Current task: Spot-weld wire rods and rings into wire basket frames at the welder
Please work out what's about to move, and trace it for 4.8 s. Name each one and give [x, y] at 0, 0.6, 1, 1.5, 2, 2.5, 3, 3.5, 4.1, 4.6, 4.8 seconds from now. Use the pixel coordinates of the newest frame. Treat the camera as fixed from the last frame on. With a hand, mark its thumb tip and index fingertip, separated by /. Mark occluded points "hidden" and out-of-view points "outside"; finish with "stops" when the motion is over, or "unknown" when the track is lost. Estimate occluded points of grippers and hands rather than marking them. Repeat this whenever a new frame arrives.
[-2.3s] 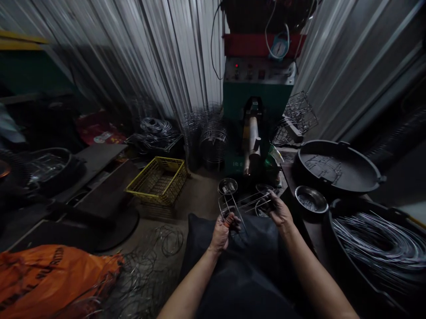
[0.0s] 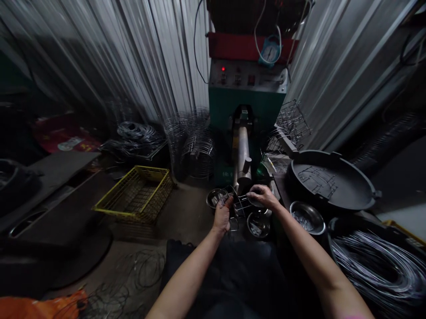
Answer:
round wire basket frame with arched handles: [238, 207] [238, 209] [243, 207] [243, 206] [239, 204] [240, 203] [240, 205] [240, 204] [226, 242] [208, 263] [209, 260]
left hand: [234, 196]/[233, 195] [233, 196]/[233, 195] [227, 199]/[233, 201] [236, 201]/[233, 199] [233, 197]/[232, 197] [233, 193]/[232, 195] [234, 193]/[232, 194] [234, 193]/[232, 193] [190, 237]/[197, 231] [181, 242]/[192, 240] [185, 242]/[194, 240]
right hand: [247, 192]/[250, 195] [249, 193]/[250, 193] [267, 196]/[268, 193] [259, 196]/[262, 199] [254, 192]/[258, 196] [252, 189]/[256, 193] [253, 188]/[257, 193] [252, 190]/[257, 195] [262, 235]/[262, 227] [232, 254]/[247, 246] [232, 248]/[247, 245]

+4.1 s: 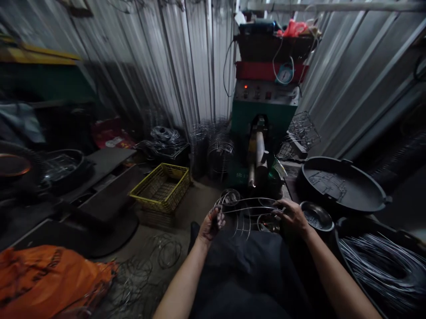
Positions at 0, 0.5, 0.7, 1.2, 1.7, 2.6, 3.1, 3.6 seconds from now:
round wire basket frame with arched handles: [245, 214] [232, 227] [232, 226] [238, 219] [251, 206] [240, 233] [244, 246] [241, 249]
left hand: [218, 209]/[221, 208] [210, 214]/[216, 216] [211, 216]/[217, 217] [222, 208]/[224, 207] [229, 201]/[230, 204] [235, 194]/[235, 194] [233, 238]/[235, 231] [235, 258]/[231, 260]
right hand: [274, 209]/[274, 206] [254, 210]/[263, 212] [254, 208]/[263, 213] [260, 208]/[256, 204] [277, 206]/[275, 195] [258, 207]/[252, 204] [256, 204]/[255, 206] [249, 224]/[250, 222]

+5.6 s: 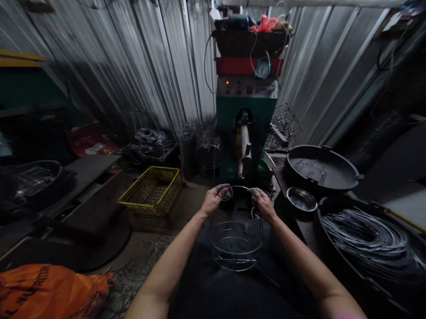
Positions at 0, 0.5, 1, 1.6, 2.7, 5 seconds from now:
round wire basket frame with arched handles: [236, 234] [231, 246] [229, 247] [244, 226] [244, 219] [244, 218]
right hand: [253, 190]/[248, 192] [243, 200]/[242, 204] [240, 205]/[234, 201] [250, 188]/[245, 185] [251, 182]/[247, 180] [252, 179]/[254, 185]

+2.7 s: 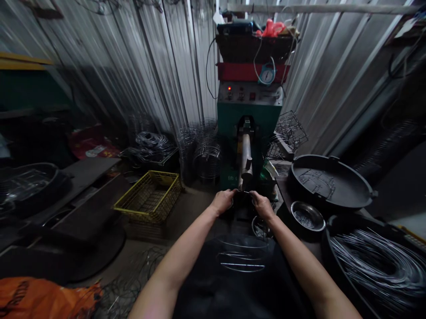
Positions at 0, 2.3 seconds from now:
right hand: [251, 197]/[247, 194] [252, 194]/[254, 200]

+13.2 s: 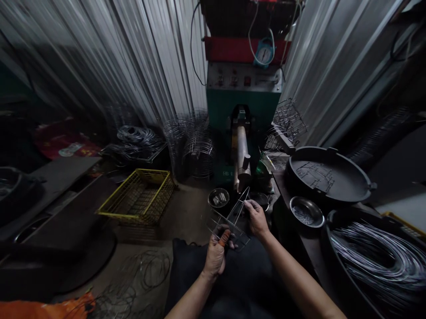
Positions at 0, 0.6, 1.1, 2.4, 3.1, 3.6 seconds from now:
round wire basket frame with arched handles: [230, 223] [229, 214] [229, 215] [226, 216] [221, 207] [221, 206]
left hand: [230, 232]/[228, 226] [231, 223]/[228, 219] [231, 220]/[228, 217] [229, 216]/[226, 214] [223, 212]/[220, 209] [222, 209]/[219, 207]
right hand: [245, 201]/[244, 206] [245, 196]/[245, 199] [245, 194]/[245, 199] [246, 192]/[246, 190] [244, 189]/[242, 187] [244, 188]/[244, 185]

